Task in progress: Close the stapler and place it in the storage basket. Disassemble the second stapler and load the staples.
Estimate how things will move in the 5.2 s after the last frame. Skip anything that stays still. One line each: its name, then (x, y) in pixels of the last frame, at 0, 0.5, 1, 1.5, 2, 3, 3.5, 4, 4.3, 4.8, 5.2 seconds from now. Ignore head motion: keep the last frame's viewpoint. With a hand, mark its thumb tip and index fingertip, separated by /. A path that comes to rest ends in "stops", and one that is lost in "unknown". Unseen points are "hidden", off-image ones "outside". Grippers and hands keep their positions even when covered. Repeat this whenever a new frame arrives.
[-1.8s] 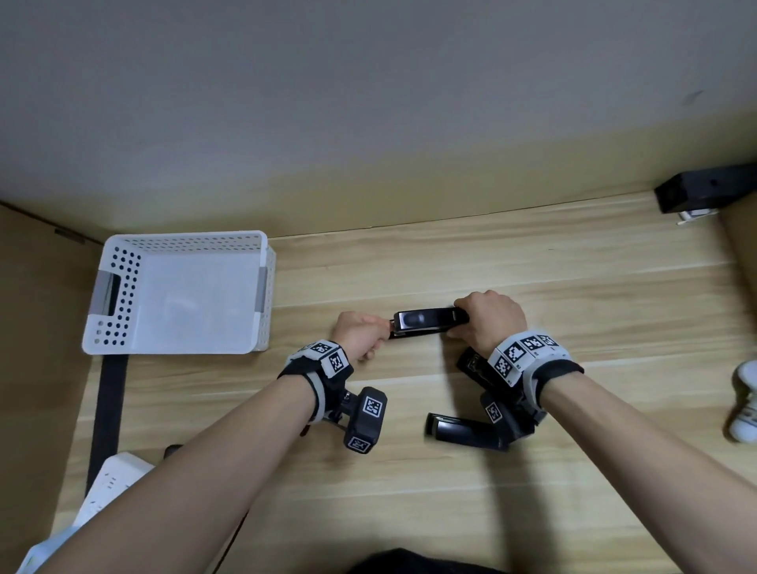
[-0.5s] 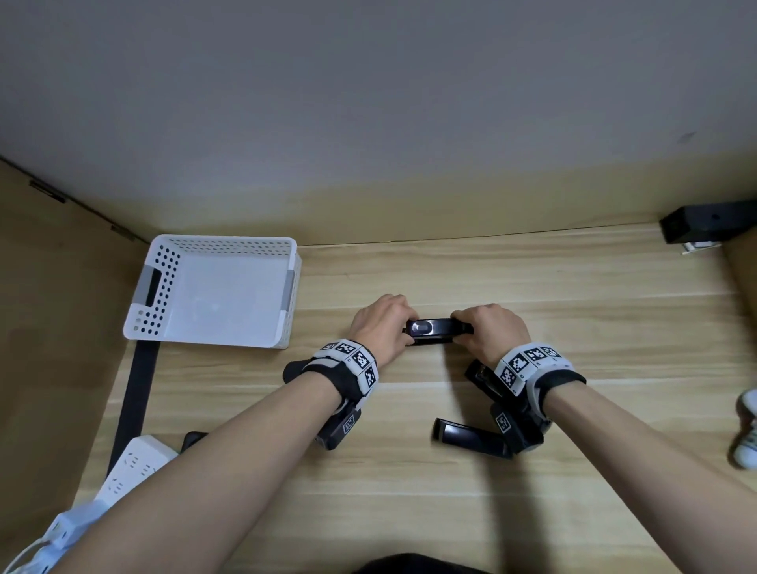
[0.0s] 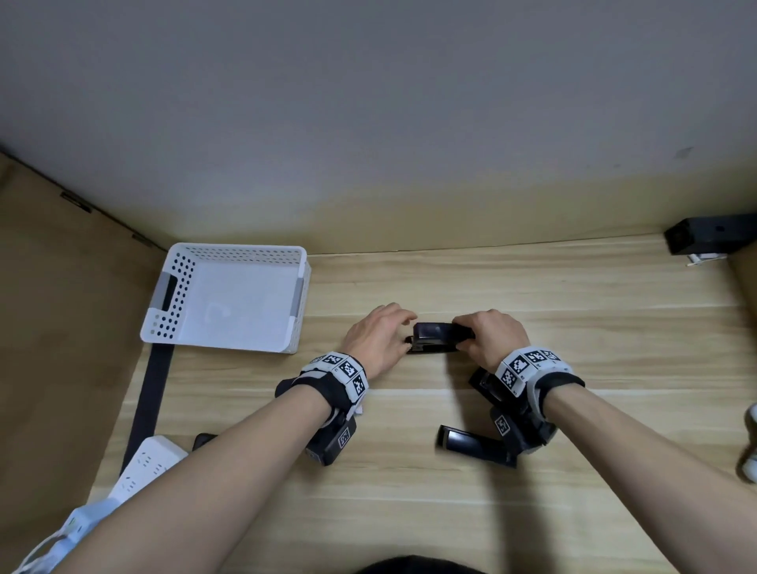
black stapler: (440, 336) (375, 336) (266, 322) (203, 278) (206, 289) (183, 282) (180, 295) stops
black stapler: (477, 446) (477, 446) (477, 446) (477, 446) (477, 446) (477, 446) (477, 446) (463, 436) (429, 430) (387, 407) (370, 361)
left hand: (409, 343)/(415, 318) (328, 356)/(333, 319) (239, 333)/(234, 322) (190, 277)/(178, 288) (190, 293)/(174, 296) (172, 282)/(150, 272) (352, 373)/(360, 356) (398, 456)/(413, 425) (394, 468)/(400, 432) (371, 436)/(371, 401) (341, 378)/(341, 359)
right hand: (462, 344)/(457, 334) (393, 344)/(390, 334) (266, 328)/(258, 320) (296, 320)/(292, 310) (281, 315)/(279, 309) (283, 317)/(278, 317) (439, 376)/(430, 366) (455, 462)/(452, 432) (426, 445)/(428, 427) (394, 421)/(386, 410) (391, 362)/(387, 347)

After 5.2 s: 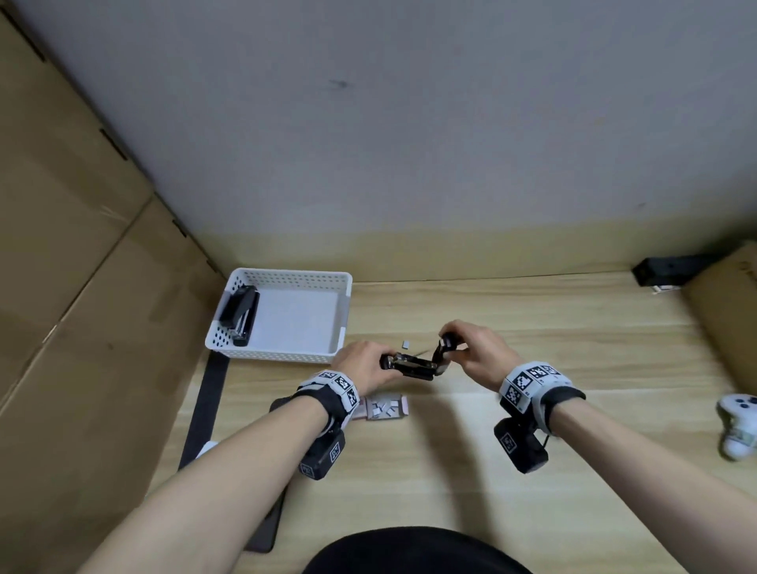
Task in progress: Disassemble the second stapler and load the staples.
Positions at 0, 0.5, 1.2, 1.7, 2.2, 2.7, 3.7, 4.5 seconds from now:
small strip of staples: (405, 344) (405, 344) (405, 344) (401, 342) (397, 340) (392, 364) hidden hidden
left hand: (404, 371)/(399, 358) (374, 375)/(361, 366) (390, 372)/(385, 356) (368, 385)/(373, 363) (374, 379)/(376, 362) (386, 370)/(384, 364) (373, 400)/(377, 390) (364, 404)/(369, 396)
right hand: (448, 354)/(444, 342) (459, 353)/(455, 340) (445, 360)/(450, 346) (408, 344)/(400, 339) (397, 340)/(401, 342) (395, 368)/(395, 362) (393, 405)/(395, 403) (382, 415)/(387, 413)

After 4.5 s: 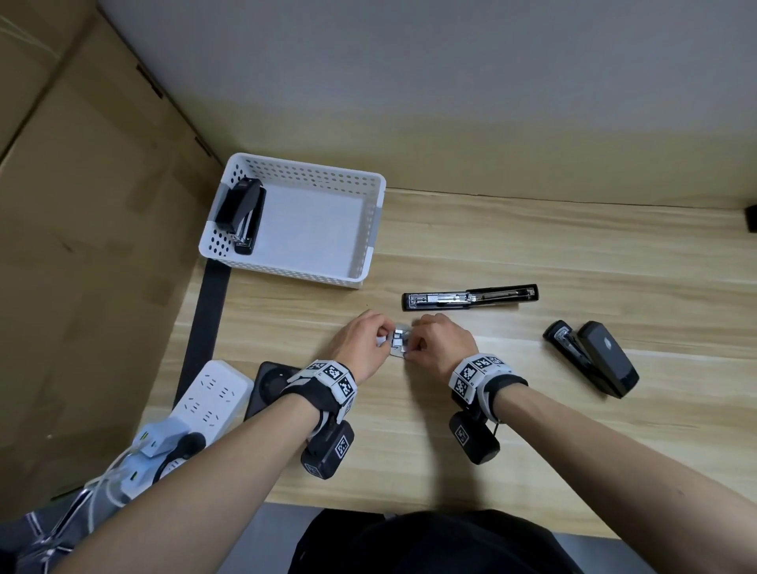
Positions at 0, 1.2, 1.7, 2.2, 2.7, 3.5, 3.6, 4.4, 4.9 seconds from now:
small strip of staples: hidden hidden (463, 347) (461, 343) (459, 339) (432, 297) (433, 298) hidden hidden
left hand: (388, 340)/(394, 332) (397, 339)/(404, 335) (413, 340)/(424, 333) (420, 342)/(429, 337) (422, 314)/(429, 301) (419, 302)/(420, 294) (418, 303)/(421, 294) (396, 335)/(403, 329) (392, 336)/(404, 334)
right hand: (406, 353)/(412, 351) (455, 337)/(459, 345) (457, 358)/(468, 341) (463, 339)/(458, 340) (458, 342)/(458, 337) (442, 301)/(440, 294) (443, 300)/(441, 296) (417, 351)/(419, 345) (430, 333)/(428, 328)

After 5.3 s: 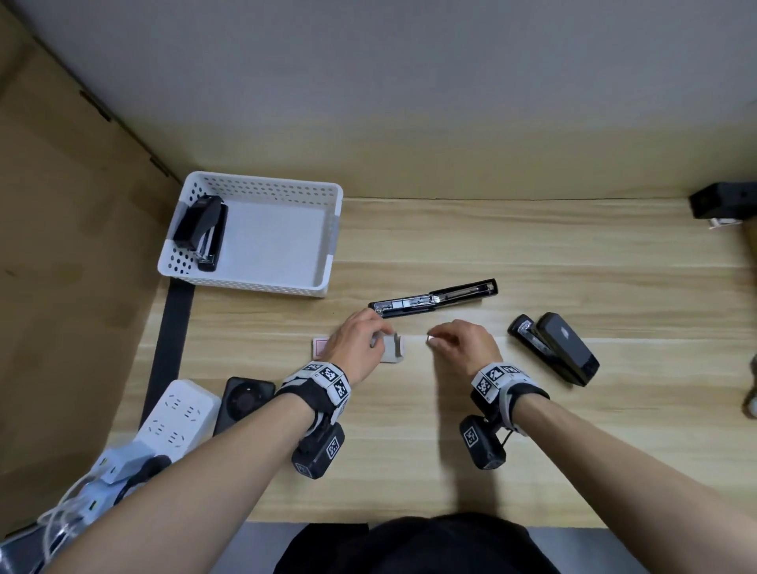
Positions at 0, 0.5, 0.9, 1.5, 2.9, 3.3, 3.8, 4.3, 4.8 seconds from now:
small strip of staples: (431, 338) (426, 317) (405, 303) (405, 304) (405, 304) (410, 303) (419, 260) (416, 258) (424, 312)
left hand: (380, 336)/(393, 336) (391, 313)/(390, 293) (389, 308)/(389, 301) (389, 307)/(388, 297) (390, 308)/(390, 299) (390, 308)/(391, 298) (390, 312)/(392, 302) (383, 317)/(385, 305) (382, 320)/(385, 310)
right hand: (428, 342)/(429, 336) (426, 323)/(429, 317) (410, 299)/(409, 296) (414, 307)/(412, 302) (409, 305)/(422, 305) (422, 299)/(428, 303) (428, 279)/(436, 284) (418, 267)/(411, 252) (426, 253)/(422, 259)

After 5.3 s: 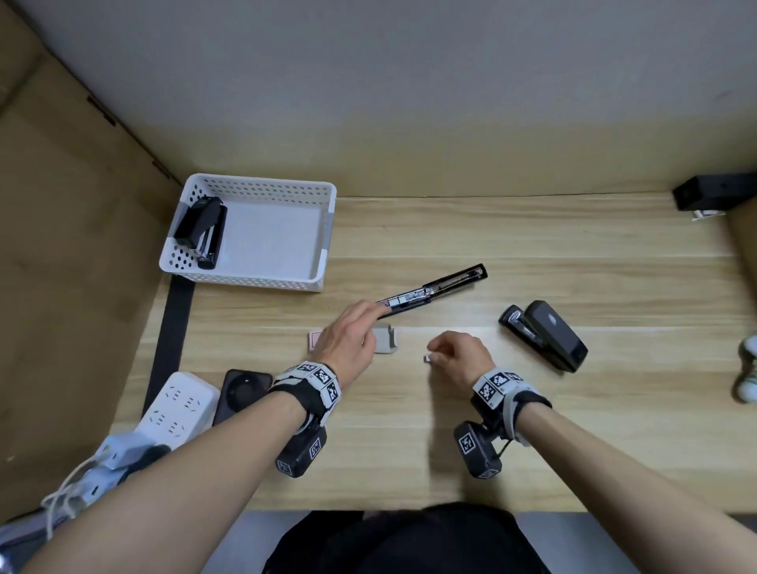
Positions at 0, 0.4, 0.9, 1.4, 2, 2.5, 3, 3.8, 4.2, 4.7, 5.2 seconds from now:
black stapler: (429, 291) (429, 291) (426, 287) (425, 286) (425, 289) (427, 288) (426, 288) (425, 288) (425, 288) (417, 291) (385, 302)
small strip of staples: (427, 357) (428, 359) (419, 298) (402, 294) (401, 295) (408, 292) (408, 291) hidden hidden hidden hidden
left hand: (365, 330)/(387, 309) (357, 358)/(377, 339) (369, 324)/(382, 301) (388, 301)/(388, 297) (386, 300)/(387, 298) (387, 300)/(387, 297) (382, 305)/(382, 297) (379, 308)/(375, 301) (378, 306)/(373, 299) (375, 304)/(373, 295) (362, 317)/(362, 292)
right hand: (429, 357)/(429, 351) (426, 370)/(430, 357) (421, 306)/(424, 300) (411, 295)/(411, 291) (408, 301)/(408, 292) (416, 298)/(415, 295) (422, 301)/(418, 299) (418, 309)/(410, 300) (416, 306)/(403, 289) (451, 282)/(455, 279) (392, 302)/(395, 292)

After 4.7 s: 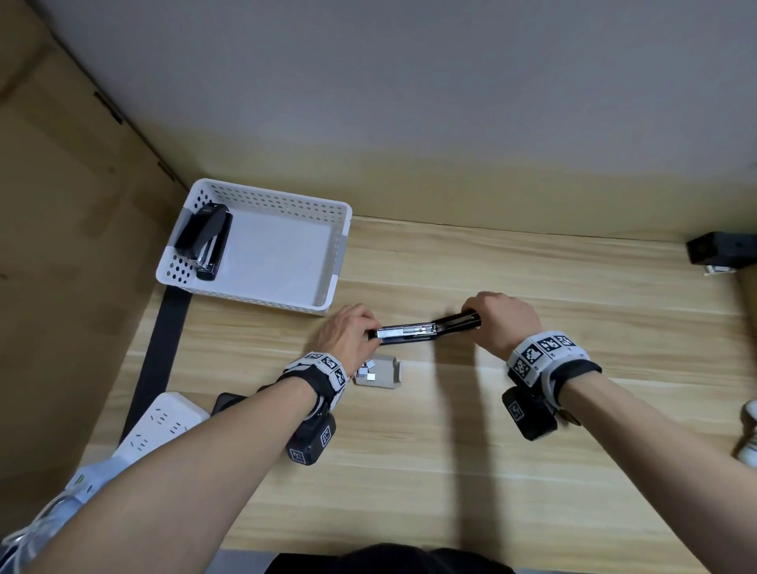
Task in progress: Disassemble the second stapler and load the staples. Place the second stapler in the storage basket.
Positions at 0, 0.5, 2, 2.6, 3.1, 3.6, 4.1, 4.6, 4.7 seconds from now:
black stapler: (428, 329) (394, 338) (420, 345) (433, 317) (387, 283) (266, 234) (225, 240) (240, 233) (243, 230)
left hand: (383, 339)/(381, 328) (368, 351)/(370, 324) (384, 352)/(393, 325) (426, 319)/(425, 316) (380, 282)/(377, 284) (266, 230)/(253, 236) (224, 235)/(211, 233) (228, 260)/(236, 245) (215, 260)/(233, 246)
right hand: (465, 325)/(469, 322) (402, 340)/(406, 329) (464, 358)/(461, 338) (530, 371)/(547, 330) (460, 335)/(452, 311) (317, 275)/(313, 261) (314, 272)/(310, 261) (326, 278)/(318, 268) (328, 280)/(320, 271)

